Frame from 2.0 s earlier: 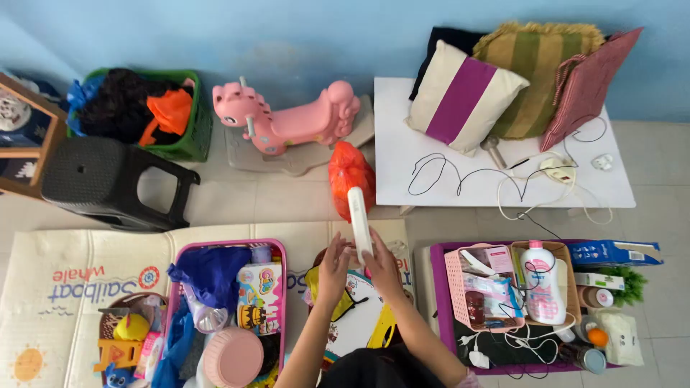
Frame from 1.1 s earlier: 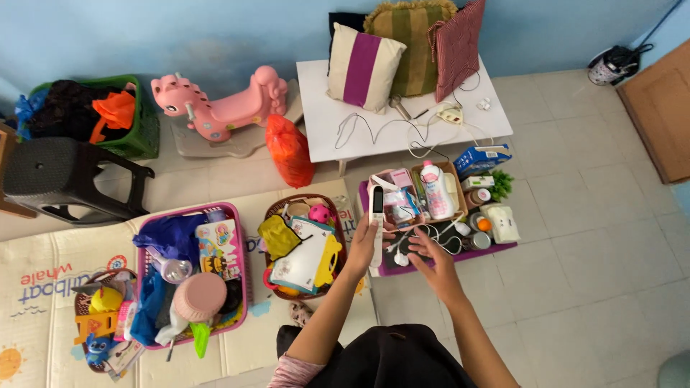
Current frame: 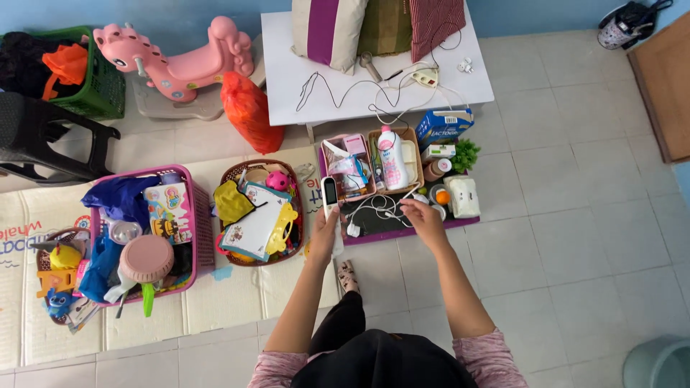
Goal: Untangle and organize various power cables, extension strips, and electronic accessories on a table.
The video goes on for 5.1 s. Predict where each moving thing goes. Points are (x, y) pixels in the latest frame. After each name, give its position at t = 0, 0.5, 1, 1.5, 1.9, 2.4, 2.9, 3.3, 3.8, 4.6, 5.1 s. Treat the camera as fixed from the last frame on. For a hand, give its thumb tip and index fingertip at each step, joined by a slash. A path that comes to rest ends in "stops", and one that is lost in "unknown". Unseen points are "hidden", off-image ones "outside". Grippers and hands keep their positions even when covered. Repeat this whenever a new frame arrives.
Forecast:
white remote control: (332, 211) (325, 197) (321, 205) (343, 196) (352, 216) (350, 244) (321, 263) (312, 260) (312, 261) (306, 264) (315, 253)
thin black cable: hidden hidden (360, 180) (357, 179) (378, 234) (382, 269) (347, 284) (330, 264) (326, 263) (328, 270) (342, 275)
white power cable with plug: (377, 208) (377, 208) (377, 208) (377, 208) (377, 208) (377, 208) (377, 208) (365, 215) (365, 215) (370, 220) (385, 242)
left hand: (335, 208)/(341, 208) (330, 193)/(333, 192) (327, 204)/(328, 205) (354, 192)/(359, 186) (375, 222)/(361, 211) (370, 249)/(363, 238) (335, 262)/(327, 255) (325, 265)/(319, 257) (322, 263)/(317, 255) (320, 264)/(312, 257) (336, 259)/(323, 245)
right hand: (406, 208)/(402, 199) (355, 189)/(356, 180) (365, 172)/(364, 166) (370, 177)/(366, 171) (370, 188)/(367, 182) (363, 221)/(358, 216) (366, 234)/(363, 232) (348, 246)/(340, 232) (347, 240)/(338, 234) (359, 240)/(356, 225) (394, 247)/(389, 220)

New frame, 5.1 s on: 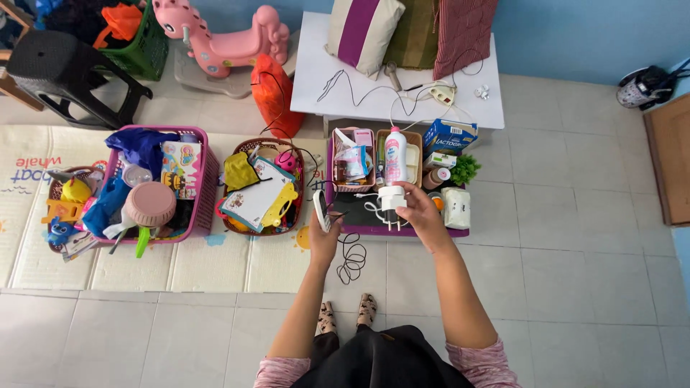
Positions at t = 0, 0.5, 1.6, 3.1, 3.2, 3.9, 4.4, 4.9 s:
white remote control: (321, 211) (334, 202) (346, 212) (313, 181) (310, 182) (216, 245) (182, 276) (184, 278)
thin black cable: (343, 237) (345, 247) (351, 254) (337, 194) (335, 194) (280, 240) (134, 263) (256, 285)
white power cable with plug: (390, 205) (371, 213) (386, 212) (365, 177) (368, 171) (328, 173) (271, 220) (315, 207)
left hand: (340, 221)/(331, 205) (355, 217)/(348, 197) (360, 221)/(352, 214) (331, 181)/(322, 178) (327, 181)/(319, 179) (241, 227)/(226, 233) (210, 251)/(197, 260) (216, 256)/(203, 262)
right hand: (399, 208)/(398, 184) (379, 215)/(369, 199) (410, 213)/(406, 210) (406, 212)/(408, 212) (405, 200)/(405, 201) (402, 135)/(395, 134) (298, 219)/(286, 192) (379, 177)/(390, 185)

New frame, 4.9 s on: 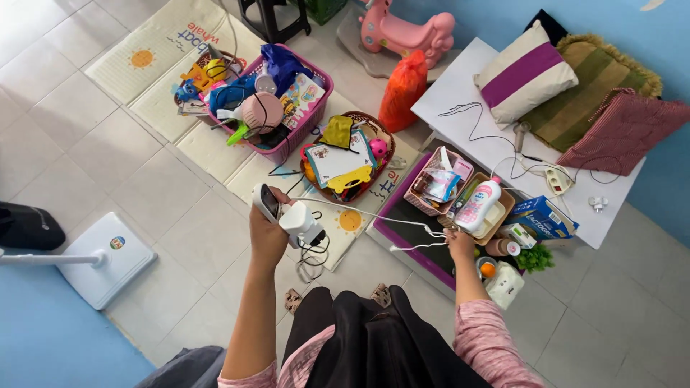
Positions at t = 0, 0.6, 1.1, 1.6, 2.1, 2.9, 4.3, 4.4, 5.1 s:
white remote control: (265, 204) (277, 198) (173, 214) (69, 197) (38, 124) outside outside outside outside
thin black cable: (307, 248) (306, 237) (170, 191) (43, 166) (19, 84) outside outside outside outside
white power cable with plug: (383, 218) (388, 193) (264, 184) (153, 157) (105, 79) outside outside outside outside
left hand: (296, 205)/(284, 202) (302, 202)/(291, 198) (198, 212)/(186, 211) (89, 189)/(77, 194) (55, 119)/(44, 120) outside outside outside outside
right hand: (443, 228)/(447, 241) (447, 188)/(447, 190) (306, 155)/(307, 161) (184, 112)/(184, 117) (137, 27)/(138, 33) outside outside outside outside

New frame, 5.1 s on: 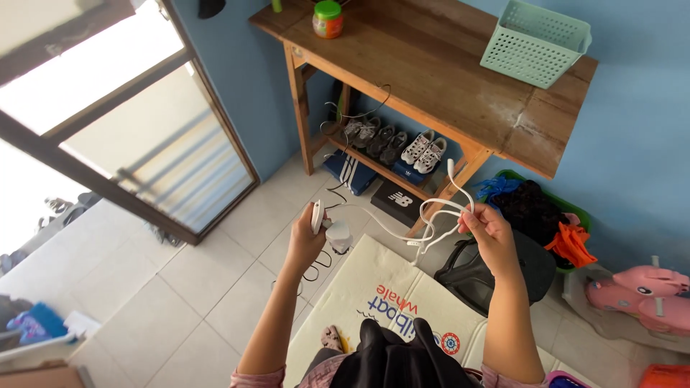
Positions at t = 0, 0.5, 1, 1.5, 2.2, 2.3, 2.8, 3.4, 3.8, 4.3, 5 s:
white remote control: (317, 217) outside outside (442, 1) (442, 55) (444, 56) (454, 62) (447, 49) (418, 83) (418, 77) (425, 54)
thin black cable: (340, 189) (340, 83) outside outside (418, 31) (421, 32) (429, 37) (448, 15) stops
white power cable with plug: (415, 235) (472, 40) outside (493, 51) (488, 95) (487, 98) (489, 100) (492, 98) (488, 95) (495, 85) (495, 85)
left hand: (326, 226)/(323, 217) (377, 7)/outside outside (442, 26)/(454, 7) (439, 80)/(450, 70) (442, 82)/(452, 72) (454, 89)/(467, 79) (457, 60)/(455, 55) (429, 78)/(420, 86) (428, 86)/(428, 76) (488, 171)/(503, 168)
right hand: (467, 215)/(462, 214) outside outside (523, 48)/(524, 43) (494, 104)/(495, 100) (490, 107)/(491, 104) (490, 116)/(495, 97) (492, 121)/(503, 101) (496, 123)/(507, 100) (498, 125)/(511, 112) (489, 268)/(515, 272)

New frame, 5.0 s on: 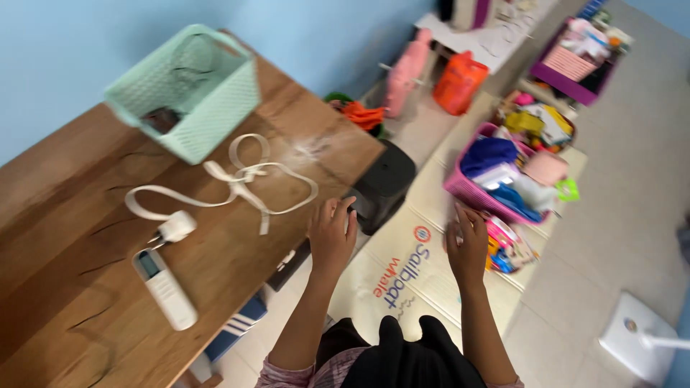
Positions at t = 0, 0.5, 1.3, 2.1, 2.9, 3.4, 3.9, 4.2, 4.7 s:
left hand: (355, 215)/(353, 199) (500, 246)/(503, 229) (649, 214)/(656, 200) outside outside outside outside outside outside
right hand: (450, 225)/(458, 205) (606, 307)/(623, 291) outside outside outside outside outside outside outside

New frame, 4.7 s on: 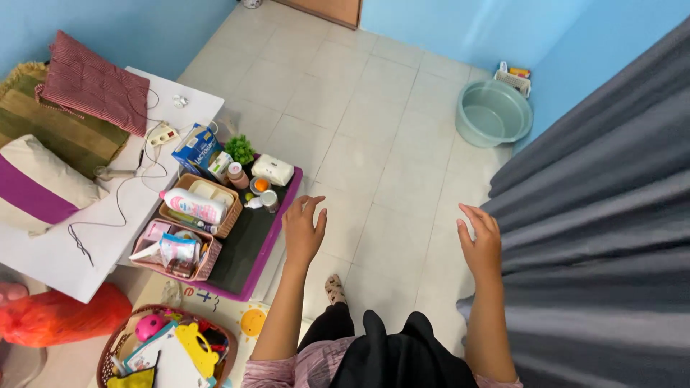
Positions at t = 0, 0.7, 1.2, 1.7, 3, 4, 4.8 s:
small white plug adapter: (180, 101) (180, 101) (180, 101) (180, 101) (180, 101) (180, 101) (201, 105)
left hand: (326, 211)/(322, 198) (318, 100)/(314, 89) (310, 49)/(304, 40) (257, 33)/(248, 25) (164, 13)/(150, 12) (155, 49)/(145, 52) (188, 97)/(182, 102)
right hand: (459, 222)/(459, 206) (424, 83)/(423, 71) (405, 9)/(401, 0) outside outside (167, 58)/(162, 65) (208, 102)/(194, 111)

